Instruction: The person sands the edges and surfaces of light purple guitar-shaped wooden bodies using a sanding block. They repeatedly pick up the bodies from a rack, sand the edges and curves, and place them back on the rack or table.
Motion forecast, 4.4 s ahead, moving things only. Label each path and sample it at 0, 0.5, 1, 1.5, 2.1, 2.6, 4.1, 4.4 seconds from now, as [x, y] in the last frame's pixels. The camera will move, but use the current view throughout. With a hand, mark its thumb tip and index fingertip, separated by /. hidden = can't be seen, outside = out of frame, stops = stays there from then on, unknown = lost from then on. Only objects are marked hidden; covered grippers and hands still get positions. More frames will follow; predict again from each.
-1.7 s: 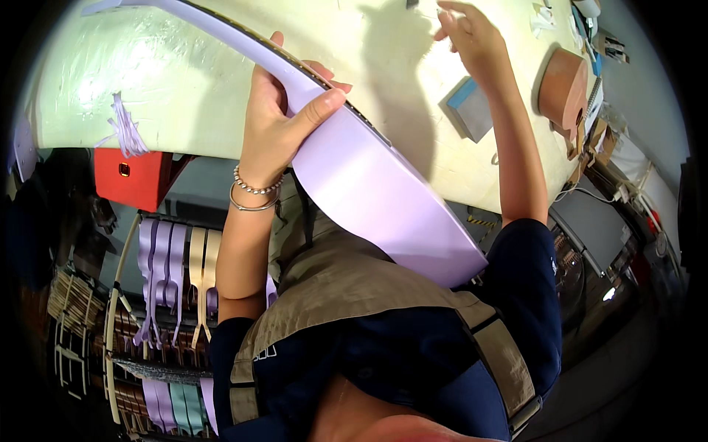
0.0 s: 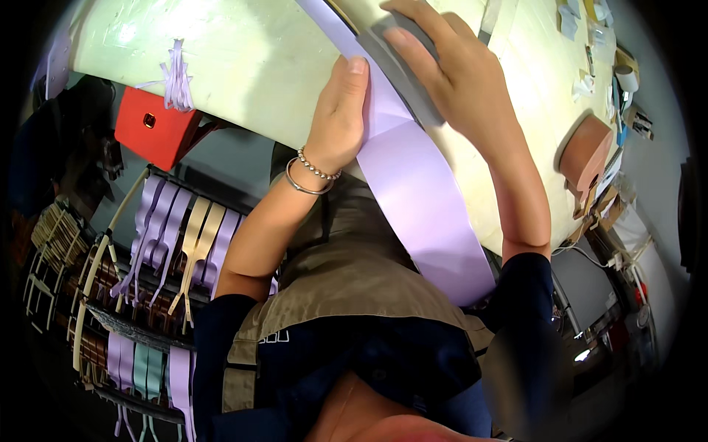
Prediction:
light purple ukulele with dark fretboard: [398, 155] [402, 153] [403, 153] [406, 156] [528, 102] outside [363, 20] [378, 23]
gray and blue sanding block: [409, 69] [351, 17] outside [421, 83] [615, 88] [504, 187] [470, 69] [484, 57]
left hand: [354, 59]/[378, 47] [364, 71]/[382, 69] [366, 72]/[382, 63] [366, 67]/[376, 48] unknown
right hand: [404, 60]/[410, 28] outside outside [416, 59]/[411, 34] [633, 63]/[611, 31] [514, 162]/[516, 132] [429, 82]/[449, 50] [429, 58]/[450, 28]

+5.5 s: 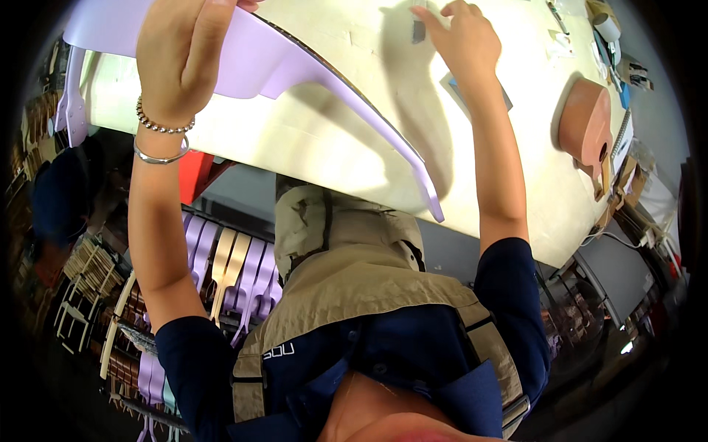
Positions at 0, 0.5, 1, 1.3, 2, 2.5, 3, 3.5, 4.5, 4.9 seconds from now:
light purple ukulele with dark fretboard: [249, 57] [278, 58] [281, 60] [283, 58] [281, 63] [280, 62] [272, 30] [231, 34] [128, 317] [133, 367]
scraper blade with white wrapped handle: [419, 22] [426, 22] [363, 25] [361, 24] [376, 41] [396, 65] outside stops
left hand: outside outside outside outside outside outside [322, 96]/[340, 66] [351, 142]/[357, 131] unknown
right hand: [423, 19]/[451, 22] [397, 26]/[393, 9] [336, 45]/[327, 35] [328, 43]/[323, 34] [345, 58]/[333, 50] [365, 67]/[356, 65] [408, 97]/[420, 48] [409, 189]/[379, 159] [134, 219]/[142, 213] [133, 217]/[145, 200]

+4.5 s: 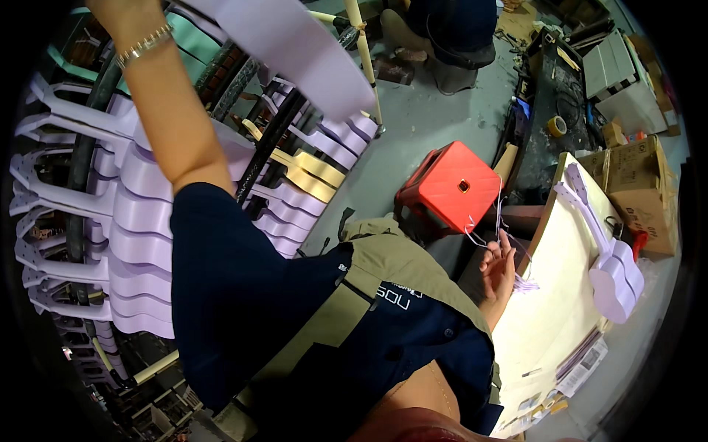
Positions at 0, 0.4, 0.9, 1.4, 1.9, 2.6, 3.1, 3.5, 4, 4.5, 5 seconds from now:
light purple ukulele with dark fretboard: [400, 92] [283, 3] outside stops
light purple ukulele with taped fretboard: [131, 119] [131, 119] [131, 119] [131, 119] [169, 136] [462, 209] [497, 285] [501, 296] [494, 305] [519, 284] [516, 298]
right hand: [516, 249]/[501, 232] [516, 249]/[504, 236] [515, 245]/[503, 232] [518, 230]/[506, 216] [512, 208]/[497, 197] [514, 303]/[503, 276] [496, 374]/[497, 351] [493, 385]/[500, 362] [483, 403]/[496, 381] [493, 409]/[505, 377] [485, 409]/[498, 378]

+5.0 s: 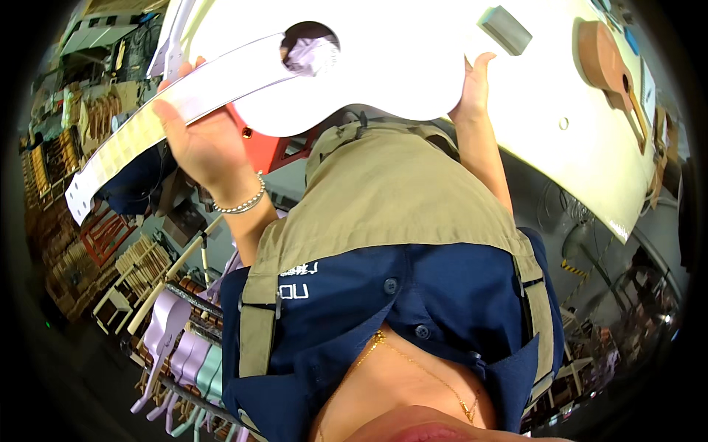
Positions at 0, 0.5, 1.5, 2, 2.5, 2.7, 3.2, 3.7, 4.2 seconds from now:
light purple ukulele with taped fretboard: [310, 53] [282, 60] [327, 63] [311, 64] [280, 80] [273, 88] [283, 101] [306, 91] [289, 98]
left hand: [152, 111]/[167, 81] [149, 128]/[168, 105] [159, 133]/[172, 87] [200, 131]/[166, 74] [170, 140]/[178, 113] [178, 138]/[191, 115] [201, 136]/[210, 119] [209, 149]/[179, 131] [188, 140]/[197, 119]
right hand: [497, 53]/[440, 36] [428, 75]/[442, 25] [469, 68]/[435, 47] [413, 74]/[433, 44] [409, 84]/[416, 62] [401, 85]/[424, 34] [400, 83]/[415, 24] [416, 95]/[416, 64] [415, 80]/[430, 44]

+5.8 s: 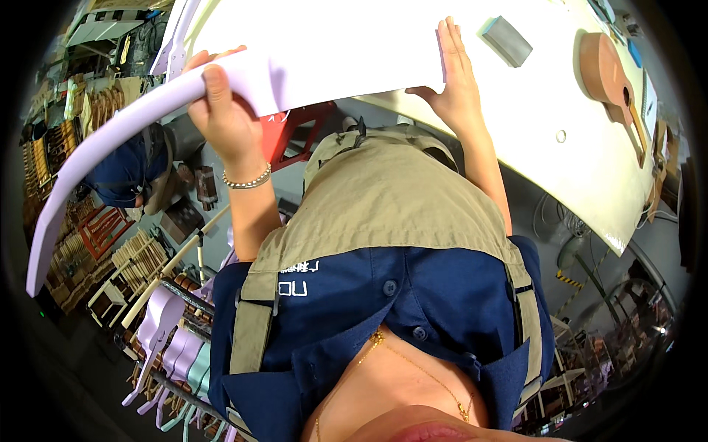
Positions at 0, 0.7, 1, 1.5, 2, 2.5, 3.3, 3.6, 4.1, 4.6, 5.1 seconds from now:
light purple ukulele with taped fretboard: [304, 61] [393, 26] [445, 30] [494, 72] [380, 27] [347, 43] [340, 23] [339, 35] [345, 66] [402, 77] [410, 60]
left hand: [206, 69]/[207, 52] outside outside [569, 77]/[557, 44] outside outside [217, 39]/[228, 23] [208, 49]/[215, 30] [235, 42]/[232, 12] [301, 47]/outside [253, 34]/outside
right hand: [408, 89]/[441, 24] [409, 77]/[462, 20] [434, 74]/[490, 42] [465, 92]/[508, 69] [467, 110]/[502, 94] [453, 114]/[457, 95] [517, 124]/[478, 72] [509, 111]/[471, 73] [475, 105]/[469, 84] [469, 107]/[468, 85] [486, 97]/[464, 75]

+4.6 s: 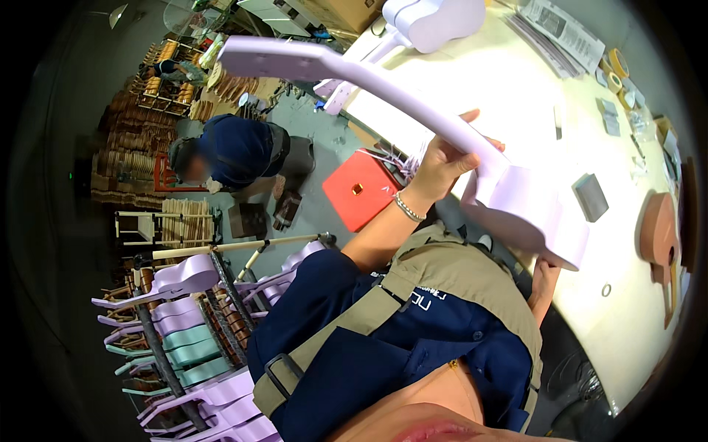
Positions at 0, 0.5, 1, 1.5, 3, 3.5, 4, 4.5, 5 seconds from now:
light purple ukulele with taped fretboard: [514, 204] [525, 194] [526, 193] [532, 205] [396, 136] [393, 129] [511, 156] [536, 156] [541, 147]
small tape ring: [606, 290] [606, 290] [606, 290] [606, 290] [606, 290] [606, 290] [606, 290] [619, 231] [586, 167]
left hand: [474, 154]/[473, 111] [452, 126]/[462, 97] [449, 127]/[465, 100] [461, 143]/[479, 110] [399, 78]/[389, 66] [401, 76]/[392, 67] [490, 66]/[497, 53] [551, 92]/[565, 86] [570, 165]/[571, 155]
right hand: [548, 248]/[554, 229] [564, 243]/[554, 220] [574, 252]/[564, 226] [574, 253]/[564, 228] [557, 230]/[524, 213] [551, 222]/[520, 208] [581, 283]/[583, 287] [614, 235]/[613, 232] [576, 183]/[585, 177]

